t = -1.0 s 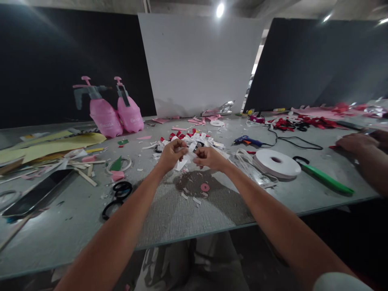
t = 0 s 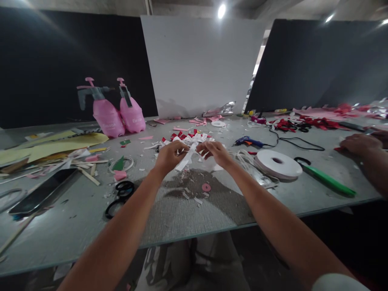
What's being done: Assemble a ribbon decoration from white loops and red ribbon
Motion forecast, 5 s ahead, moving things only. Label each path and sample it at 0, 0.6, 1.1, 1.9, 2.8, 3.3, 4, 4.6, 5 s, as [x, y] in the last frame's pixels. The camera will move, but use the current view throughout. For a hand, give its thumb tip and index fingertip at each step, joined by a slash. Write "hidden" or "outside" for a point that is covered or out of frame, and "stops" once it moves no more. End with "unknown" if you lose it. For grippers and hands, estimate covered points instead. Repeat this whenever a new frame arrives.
white ribbon strip for a bow: [192, 150] [184, 142] [200, 144] [188, 138] [189, 140] [152, 143] [149, 110] [188, 123] [192, 137]
left hand: [186, 152]/[189, 151] [169, 146]/[169, 139] [197, 140]/[188, 147] [165, 129]/[173, 137] [182, 136]/[179, 136] [141, 120]/[144, 131] [129, 69]/[129, 74] [173, 107]/[174, 107] [178, 132]/[178, 132]
right hand: [203, 143]/[198, 153] [206, 140]/[207, 145] [207, 140]/[214, 145] [218, 126]/[209, 133] [203, 135]/[202, 139] [205, 147]/[213, 152] [205, 140]/[202, 139] [211, 122]/[204, 128] [207, 129]/[203, 133]

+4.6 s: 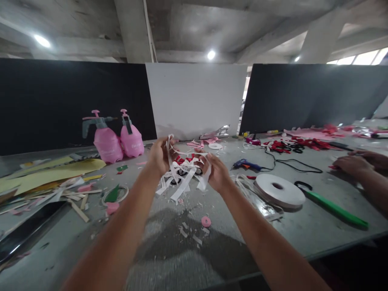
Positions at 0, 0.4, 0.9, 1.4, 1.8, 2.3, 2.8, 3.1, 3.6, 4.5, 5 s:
white ribbon strip for a bow: [186, 154] [190, 165] [188, 169] [189, 170] [188, 174] [188, 167] [194, 168] [193, 174] [193, 174] [192, 177] [193, 182]
left hand: [172, 138]/[173, 138] [176, 159]/[176, 160] [186, 164]/[184, 165] [181, 164]/[180, 168] [185, 167]/[181, 171] [189, 174]/[189, 164] [193, 175]/[191, 163] [190, 175]/[189, 164] [189, 177]/[192, 167] stops
right hand: [207, 154]/[201, 158] [204, 158]/[201, 162] [199, 162]/[198, 162] [195, 168]/[195, 168] [191, 171]/[192, 175] [191, 172]/[190, 172] [196, 167]/[200, 166] [192, 170]/[194, 177] [193, 171]/[195, 173] [190, 176]/[191, 175] [190, 178]/[191, 182]

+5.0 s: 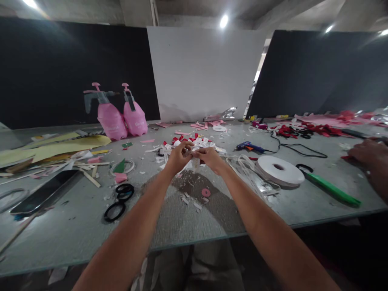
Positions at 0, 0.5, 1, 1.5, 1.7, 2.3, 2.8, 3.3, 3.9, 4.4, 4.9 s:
white ribbon strip for a bow: [195, 157] [189, 163] [194, 154] [191, 150] [191, 146] [188, 152] [189, 152] [191, 151] [191, 149] [194, 146] [193, 145]
left hand: [193, 153]/[193, 145] [190, 148]/[190, 144] [190, 147]/[190, 148] [190, 145]/[186, 150] [182, 141]/[182, 144] [183, 142]/[183, 146] [187, 144]/[187, 146] [187, 142]/[189, 144] [189, 144]/[187, 142] [190, 149]/[194, 146] [188, 148]/[192, 144]
right hand: [192, 152]/[192, 157] [188, 159]/[188, 162] [198, 146]/[198, 146] [198, 147]/[196, 144] [198, 147]/[199, 145] [202, 140]/[193, 150] [198, 146]/[202, 141] [196, 144]/[198, 147] [195, 147]/[196, 147] [200, 142]/[200, 145] [199, 144]/[200, 146]

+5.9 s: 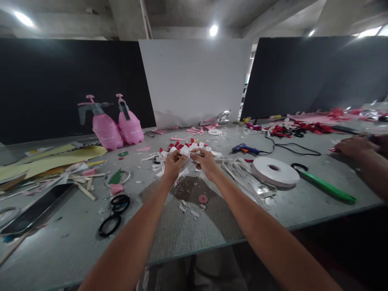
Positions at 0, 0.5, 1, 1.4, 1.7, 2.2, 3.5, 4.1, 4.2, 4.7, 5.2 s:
left hand: [186, 156]/[183, 158] [184, 154]/[184, 154] [185, 156]/[186, 150] [192, 158]/[192, 158] [191, 156]/[191, 154] [188, 155]/[187, 151] [185, 153]/[184, 155] [184, 151]/[184, 153] [186, 152]/[186, 153] [182, 150]/[185, 154] [190, 155]/[187, 157]
right hand: [190, 153]/[191, 153] [193, 150]/[194, 150] [193, 151]/[194, 152] [191, 153]/[192, 154] [188, 156]/[189, 156] [195, 149]/[196, 156] [189, 157]/[189, 154] [184, 162]/[181, 153] [183, 164]/[181, 153] [185, 161]/[182, 155] [189, 156]/[190, 155]

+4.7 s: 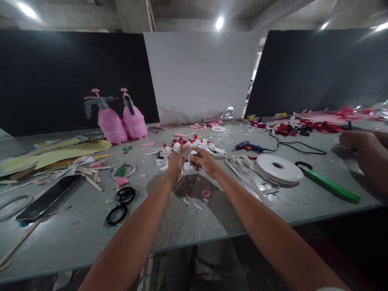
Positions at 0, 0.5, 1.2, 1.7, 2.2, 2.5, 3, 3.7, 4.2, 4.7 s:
white ribbon strip for a bow: [188, 154] [193, 150] [197, 138] [208, 156] [207, 158] [203, 162] [202, 163] [206, 169] [205, 171] [209, 171]
left hand: [187, 146]/[189, 151] [194, 151]/[191, 154] [193, 141]/[192, 134] [201, 162]/[199, 141] [203, 166]/[197, 148] [189, 168]/[193, 152] [204, 173]/[197, 152] [195, 176]/[191, 152] [204, 179]/[202, 167] [196, 184]/[195, 156]
right hand: [189, 157]/[186, 151] [193, 153]/[194, 151] [204, 138]/[203, 137] [218, 169]/[212, 141] [218, 164]/[214, 144] [216, 175]/[211, 146] [207, 171]/[202, 152] [220, 180]/[209, 158] [212, 181]/[204, 161] [225, 183]/[207, 162]

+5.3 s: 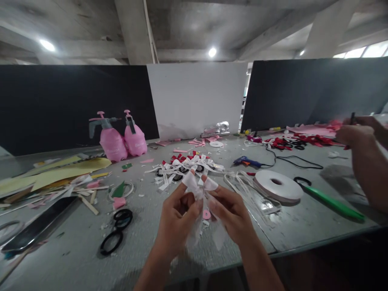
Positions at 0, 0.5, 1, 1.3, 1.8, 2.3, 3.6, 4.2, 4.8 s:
white ribbon strip for a bow: [201, 192] [197, 186] [198, 190] [195, 192] [193, 193] [196, 187] [184, 172] stops
blue hot glue gun: [246, 162] [246, 162] [246, 162] [246, 162] [246, 162] [246, 162] [243, 161] [205, 154] [204, 157]
left hand: [203, 198]/[195, 176] [202, 190]/[199, 182] [199, 198]/[194, 179] [186, 200]/[187, 181] [192, 200]/[188, 183] [196, 196]/[196, 184] [192, 166]/[189, 167] [186, 169]/[186, 172] [183, 169]/[184, 171]
right hand: [208, 201]/[199, 185] [200, 202]/[194, 183] [205, 199]/[202, 174] [208, 204]/[200, 179] [201, 209]/[193, 183] [196, 190]/[196, 192] [242, 162]/[250, 159] [208, 161]/[211, 153] [208, 163]/[210, 156]

